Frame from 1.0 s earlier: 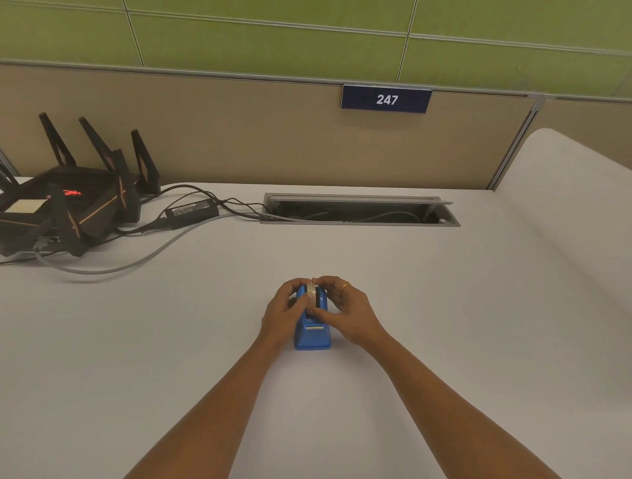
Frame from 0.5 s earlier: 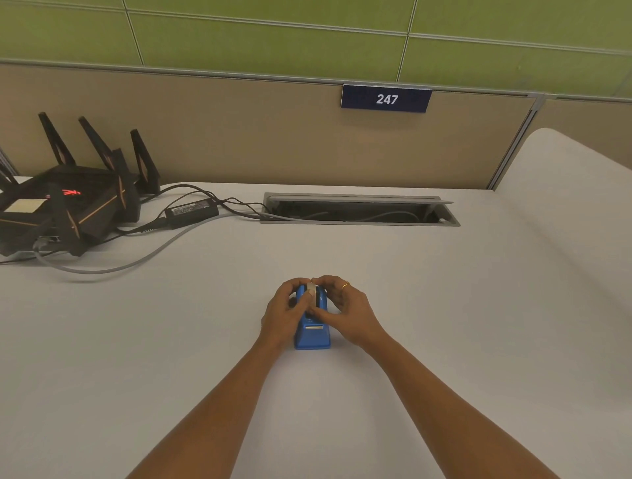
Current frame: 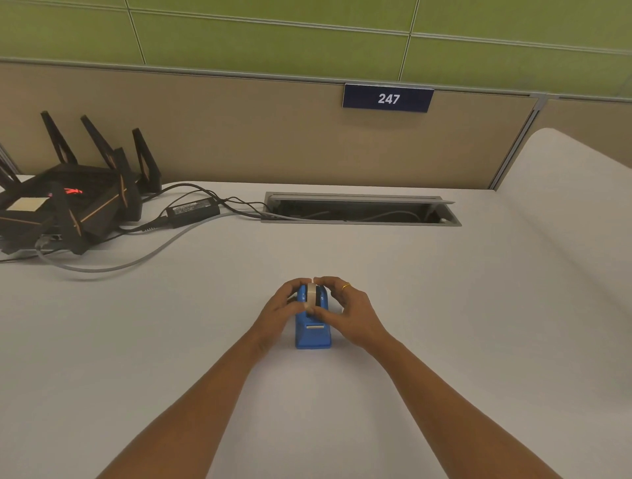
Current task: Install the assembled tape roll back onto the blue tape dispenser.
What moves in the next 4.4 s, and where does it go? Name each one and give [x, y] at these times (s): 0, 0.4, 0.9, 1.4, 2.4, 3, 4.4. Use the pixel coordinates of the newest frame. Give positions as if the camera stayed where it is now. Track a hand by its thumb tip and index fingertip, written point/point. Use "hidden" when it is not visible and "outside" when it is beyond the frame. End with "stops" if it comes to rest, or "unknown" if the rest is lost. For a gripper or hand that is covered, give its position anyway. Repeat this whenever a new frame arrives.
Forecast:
right hand: [308, 307]/[316, 281] [313, 296]/[314, 280] [318, 294]/[309, 286] [315, 305]/[310, 298] [318, 295]/[311, 290] [316, 299]/[314, 288] [315, 319]/[317, 314]

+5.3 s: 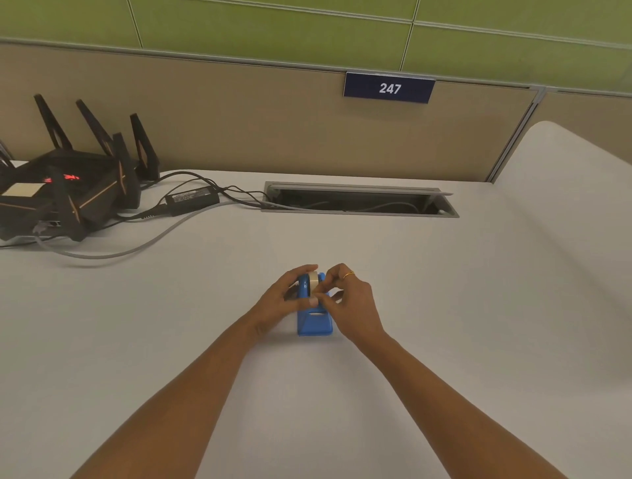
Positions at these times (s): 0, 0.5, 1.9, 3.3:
left hand: [322, 300]/[321, 268] [320, 333]/[321, 270] [319, 332]/[327, 278] [324, 331]/[329, 278]
right hand: [314, 291]/[323, 284] [317, 292]/[327, 287] [316, 316]/[325, 315] [324, 330]/[317, 320]

